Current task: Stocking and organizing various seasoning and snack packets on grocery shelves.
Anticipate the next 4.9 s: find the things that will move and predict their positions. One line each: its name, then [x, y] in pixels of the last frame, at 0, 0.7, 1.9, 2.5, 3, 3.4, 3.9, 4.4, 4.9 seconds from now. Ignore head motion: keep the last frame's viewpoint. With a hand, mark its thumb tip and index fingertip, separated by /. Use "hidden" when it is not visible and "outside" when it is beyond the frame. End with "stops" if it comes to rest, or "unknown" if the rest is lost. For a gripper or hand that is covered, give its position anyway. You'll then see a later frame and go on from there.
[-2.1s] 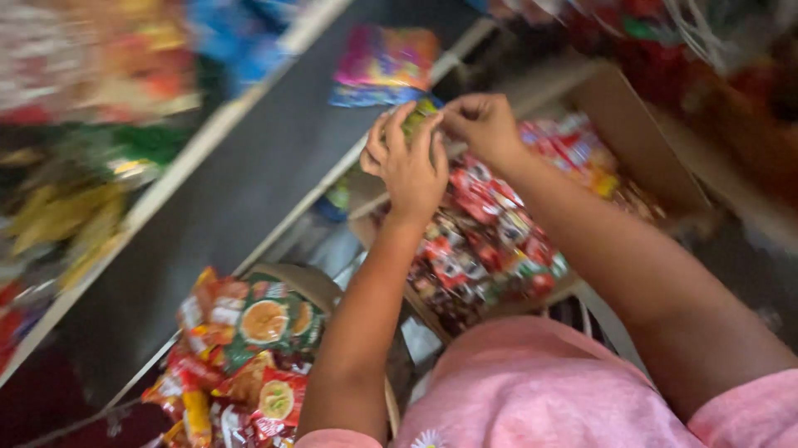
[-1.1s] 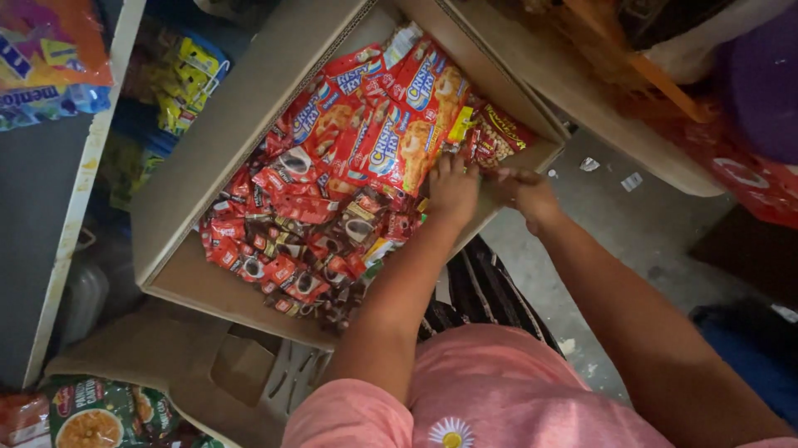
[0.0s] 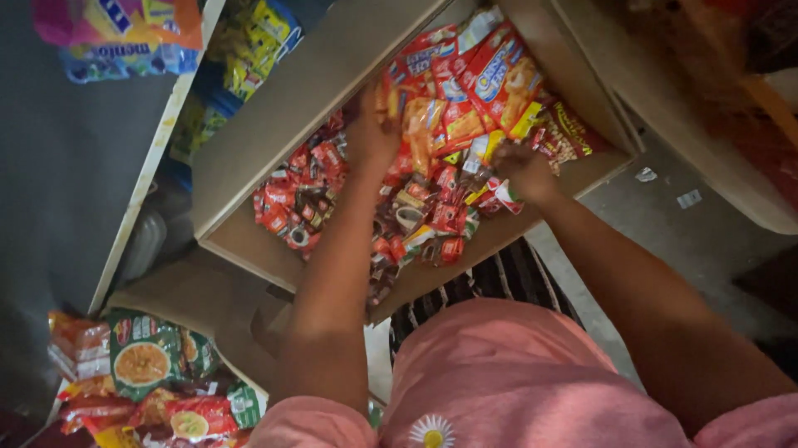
left hand: [404, 120]/[373, 82] [446, 222]/[454, 196] unknown
right hand: [497, 162]/[498, 155] [454, 185]/[452, 154] unknown

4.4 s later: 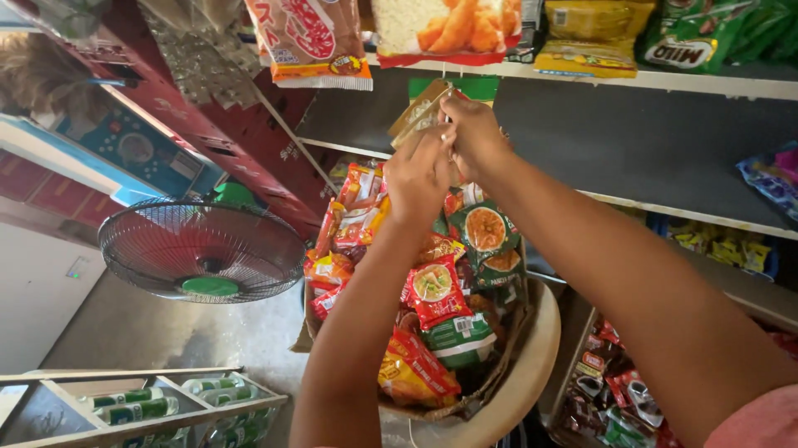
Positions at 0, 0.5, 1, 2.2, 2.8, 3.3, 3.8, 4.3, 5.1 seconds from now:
bunch of Mama Sita's packets on a white hook: [430, 118] [420, 98] [430, 99] [437, 108] [438, 119] stops
left hand: [440, 141]/[449, 130] [424, 107]/[422, 104] [417, 108]/[420, 98] [425, 124]/[426, 118] [537, 202]/[531, 193] [796, 367]/[795, 358] outside outside outside
right hand: [444, 99]/[444, 114] [428, 75]/[428, 91] [429, 73]/[427, 89] [444, 101]/[443, 121] [588, 198]/[575, 203] [793, 370]/[784, 368] outside outside outside

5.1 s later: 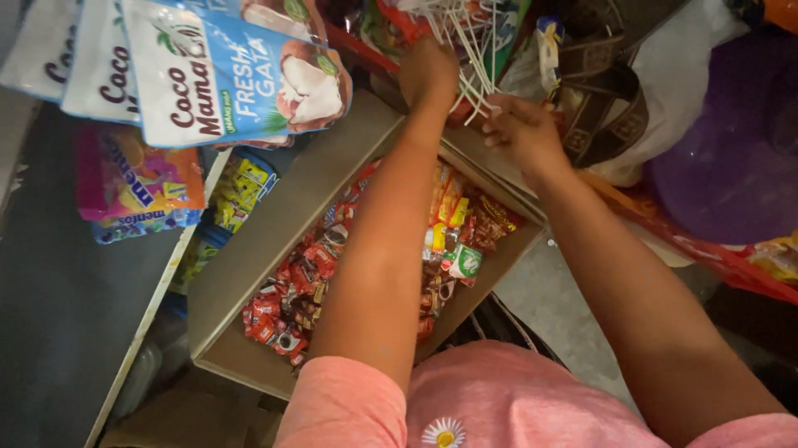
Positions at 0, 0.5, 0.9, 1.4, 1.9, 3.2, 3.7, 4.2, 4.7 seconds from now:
white plastic display hook: hidden [478, 90] [375, 229] outside hidden hidden hidden hidden hidden
left hand: [445, 44]/[438, 56] [463, 52]/[460, 52] [369, 255]/[370, 249] outside unknown
right hand: [495, 111]/[488, 100] [500, 117]/[489, 112] [423, 269]/[413, 254] outside unknown

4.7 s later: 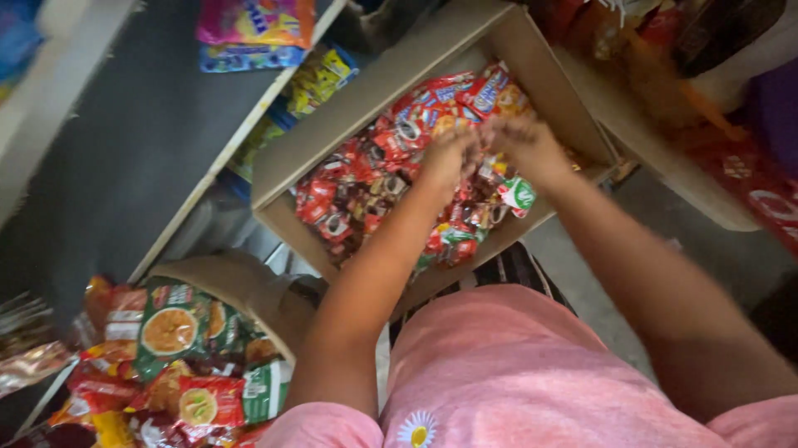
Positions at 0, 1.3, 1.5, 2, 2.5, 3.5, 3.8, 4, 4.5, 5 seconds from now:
red Crispy Fry packet: hidden [438, 140] [430, 159] [399, 195] [278, 288] hidden hidden hidden hidden outside
left hand: [474, 131]/[478, 137] [425, 168]/[416, 160] [421, 180]/[377, 165] [390, 224]/[369, 202] [250, 333]/[249, 315] unknown
right hand: [489, 137]/[482, 131] [488, 163]/[482, 160] [468, 153]/[462, 149] [421, 192]/[404, 175] [296, 268]/[299, 259] unknown

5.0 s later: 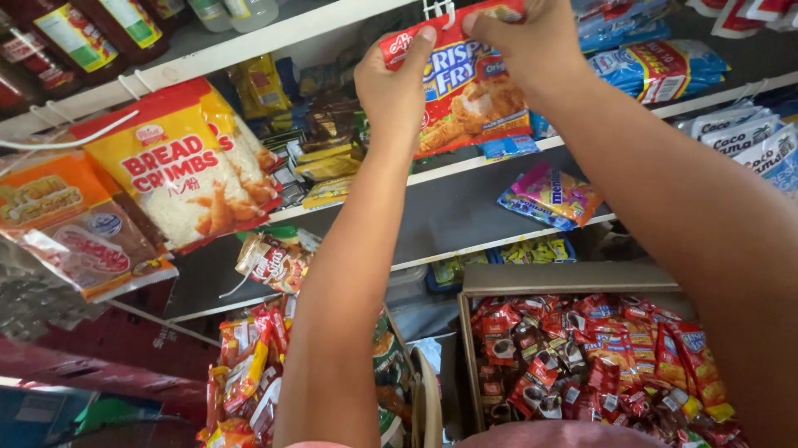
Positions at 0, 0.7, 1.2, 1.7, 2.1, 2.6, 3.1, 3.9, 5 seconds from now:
red Crispy Fry packet: [461, 82] [462, 64] [458, 84] hidden hidden hidden hidden hidden [414, 59]
red Crispy Fry packet: hidden hidden hidden hidden hidden [586, 375] [582, 376] [617, 361] [502, 289]
left hand: [425, 33]/[424, 39] [421, 38]/[413, 41] [421, 101]/[416, 104] [521, 230]/[521, 228] [588, 356]/[589, 357] [573, 377]/[573, 357] [572, 376]/[575, 364] [607, 352]/[601, 327] [474, 292]/[476, 280]
right hand: [465, 24]/[472, 7] [457, 21]/[469, 18] [481, 80]/[486, 81] [564, 209]/[561, 213] [658, 380]/[655, 380] [647, 404]/[642, 404] [628, 402]/[626, 401] [630, 373]/[632, 373] [535, 288]/[527, 286]

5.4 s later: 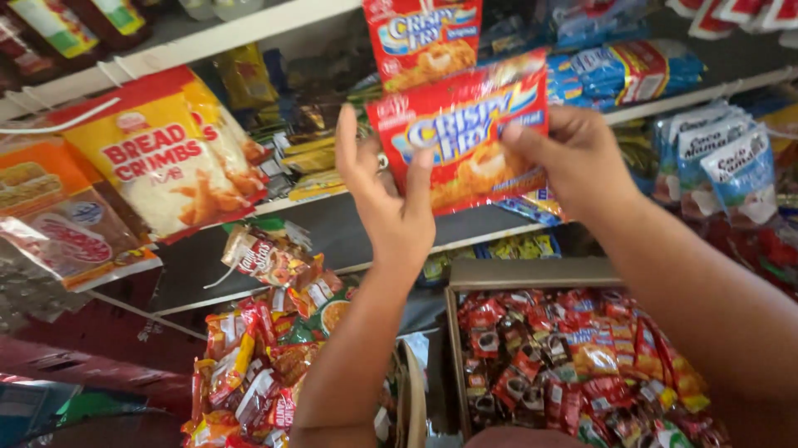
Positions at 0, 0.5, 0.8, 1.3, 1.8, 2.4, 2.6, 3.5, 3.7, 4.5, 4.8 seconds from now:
red Crispy Fry packet: [464, 134] [453, 53] [453, 54] [453, 62] [442, 56] [429, 44] [425, 36] hidden hidden hidden hidden
left hand: [424, 151]/[358, 111] [406, 65]/[381, 15] [406, 63]/[381, 5] [412, 69]/[394, 20] [424, 76]/[390, 22] [413, 69]/[386, 16] [411, 77]/[384, 30] [585, 256]/[591, 250] [606, 299]/[609, 289] [597, 344]/[547, 320] [577, 343]/[552, 327]
right hand: [509, 136]/[500, 138] [511, 35]/[498, 43] [507, 32]/[497, 40] [497, 45]/[489, 58] [476, 44]/[471, 52] [463, 40]/[463, 51] [464, 53]/[468, 61] [613, 257]/[610, 263] [631, 308]/[627, 308] [633, 370]/[628, 371] [638, 370]/[631, 368]

